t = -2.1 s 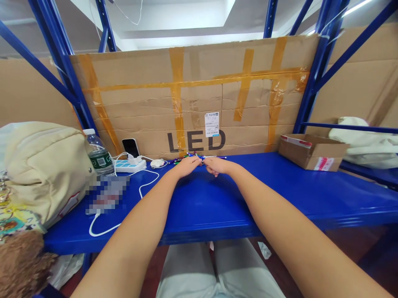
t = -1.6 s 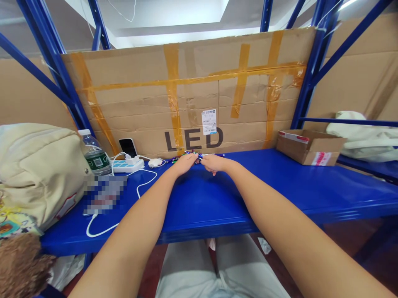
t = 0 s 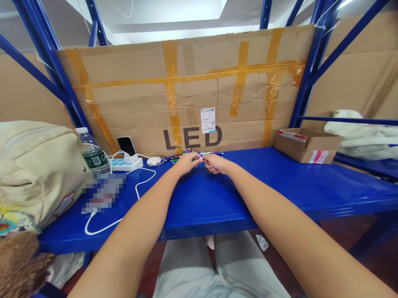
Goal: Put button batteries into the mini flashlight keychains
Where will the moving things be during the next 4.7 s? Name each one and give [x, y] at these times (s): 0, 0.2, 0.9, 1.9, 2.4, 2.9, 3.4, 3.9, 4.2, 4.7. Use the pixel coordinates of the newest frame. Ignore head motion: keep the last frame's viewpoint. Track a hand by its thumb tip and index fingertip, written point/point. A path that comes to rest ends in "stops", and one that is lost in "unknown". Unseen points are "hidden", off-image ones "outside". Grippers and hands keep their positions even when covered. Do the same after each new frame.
blue mini flashlight keychain: [201, 158] [200, 160] [199, 157] [200, 164] [199, 164] [198, 160] [196, 157] [197, 156] [198, 165] [197, 173]
left hand: [203, 160]/[202, 162] [200, 157]/[197, 165] [200, 155]/[197, 163] [204, 164]/[200, 168] [204, 159]/[198, 168] [202, 161]/[202, 163] [201, 159]/[198, 166] [202, 156]/[198, 166] [203, 168]/[199, 171] [203, 175]/[199, 177]
right hand: [203, 155]/[206, 162] [201, 157]/[203, 165] [200, 158]/[201, 164] [203, 161]/[206, 164] [200, 161]/[200, 167] [202, 159]/[205, 162] [199, 157]/[201, 163] [200, 156]/[201, 162] [200, 166]/[203, 169] [208, 168]/[213, 169]

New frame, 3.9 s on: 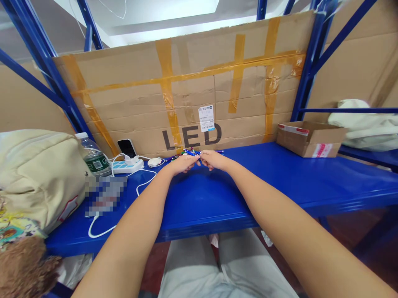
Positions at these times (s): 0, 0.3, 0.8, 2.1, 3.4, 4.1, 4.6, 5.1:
blue mini flashlight keychain: [197, 156] [197, 165] [197, 173] [195, 172] [176, 176] stops
left hand: [201, 156]/[198, 166] [203, 167]/[199, 171] [203, 174]/[200, 176] [201, 176]/[198, 172] [186, 174]/[182, 172] [182, 164]/[178, 165] [186, 164]/[186, 163] [192, 150]/[194, 151]
right hand: [199, 155]/[201, 162] [200, 165]/[203, 168] [209, 167]/[214, 167] [203, 167]/[207, 170] [204, 176]/[205, 176] [225, 155]/[225, 156] [208, 160]/[210, 164] [200, 156]/[199, 157]

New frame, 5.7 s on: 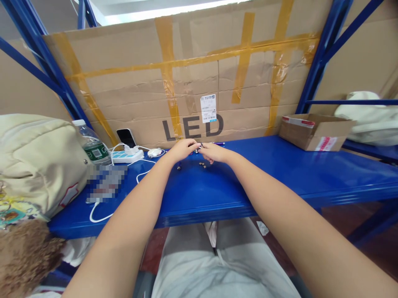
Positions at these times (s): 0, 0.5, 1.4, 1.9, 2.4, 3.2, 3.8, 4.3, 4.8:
black mini flashlight keychain: [200, 145] [200, 143] [203, 145] [201, 143] [201, 144] [199, 148] [199, 152] [201, 152] [202, 158]
left hand: [200, 144]/[197, 150] [200, 142]/[198, 151] [202, 146]/[203, 151] [203, 144]/[204, 149] [202, 144]/[201, 149] [201, 149]/[197, 152] [201, 153]/[199, 155] [204, 154]/[207, 153] [205, 161]/[204, 162]
right hand: [198, 148]/[202, 153] [199, 144]/[201, 152] [206, 146]/[209, 151] [203, 145]/[209, 155] [203, 143]/[208, 152] [202, 145]/[206, 153] [223, 154]/[229, 157] [205, 146]/[210, 154] [206, 156]/[212, 159]

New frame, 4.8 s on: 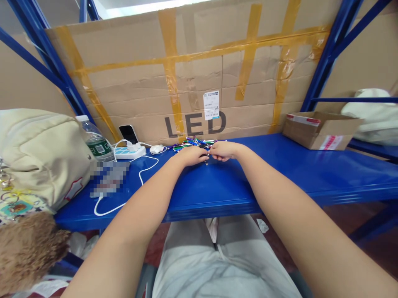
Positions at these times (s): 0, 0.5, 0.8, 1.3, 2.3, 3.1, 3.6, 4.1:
black mini flashlight keychain: [204, 155] [199, 155] [190, 153] [182, 162] hidden hidden hidden hidden
left hand: [208, 158]/[206, 159] [205, 160]/[205, 159] [195, 154]/[193, 157] [186, 160]/[185, 159] [194, 141]/[196, 139] [202, 138]/[197, 147] [204, 137]/[202, 147] [206, 144]/[206, 148]
right hand: [209, 153]/[214, 157] [220, 154]/[224, 157] [217, 149]/[218, 150] [217, 155]/[217, 154] [203, 149]/[200, 140] [201, 144]/[202, 149] [204, 139]/[203, 145] [228, 144]/[230, 148]

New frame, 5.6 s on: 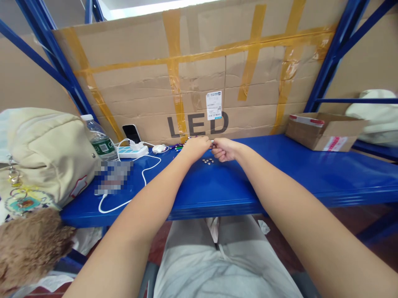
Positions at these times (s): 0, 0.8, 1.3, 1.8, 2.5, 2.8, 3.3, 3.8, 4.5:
red mini flashlight keychain: [211, 145] [198, 149] [203, 150] [202, 157] [202, 158] [201, 156] [200, 155] [200, 156] [190, 152]
left hand: [209, 146]/[206, 146] [206, 143]/[201, 153] [209, 151]/[205, 155] [206, 162]/[204, 162] [208, 161]/[206, 162] [207, 160]/[205, 162] [204, 159]/[205, 159] [201, 161]/[206, 158] [192, 157]/[194, 155]
right hand: [210, 147]/[214, 147] [204, 144]/[207, 147] [208, 148]/[210, 151] [210, 156]/[212, 158] [214, 158]/[220, 159] [214, 159]/[220, 159] [214, 159]/[218, 160] [213, 159]/[219, 160] [216, 156]/[220, 157]

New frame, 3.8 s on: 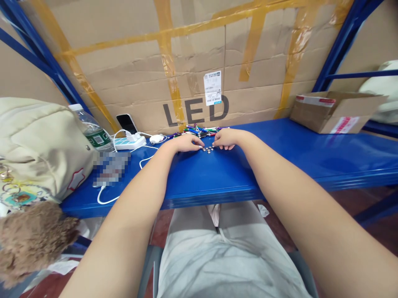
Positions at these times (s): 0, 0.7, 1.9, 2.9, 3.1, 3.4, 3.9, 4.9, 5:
red mini flashlight keychain: [198, 144] [187, 140] hidden hidden hidden hidden hidden hidden hidden
left hand: [199, 149]/[204, 147] [190, 146]/[192, 143] [199, 130]/[201, 130] [202, 129]/[201, 133] [201, 124]/[199, 134] [202, 125]/[201, 135] [203, 132]/[204, 134] [205, 131]/[204, 140] [206, 132]/[204, 140]
right hand: [212, 147]/[218, 148] [215, 143]/[219, 145] [214, 135]/[216, 137] [203, 134]/[203, 134] [203, 138]/[204, 139] [201, 134]/[202, 137] [203, 132]/[205, 139] [207, 135]/[207, 136] [207, 135]/[208, 135]

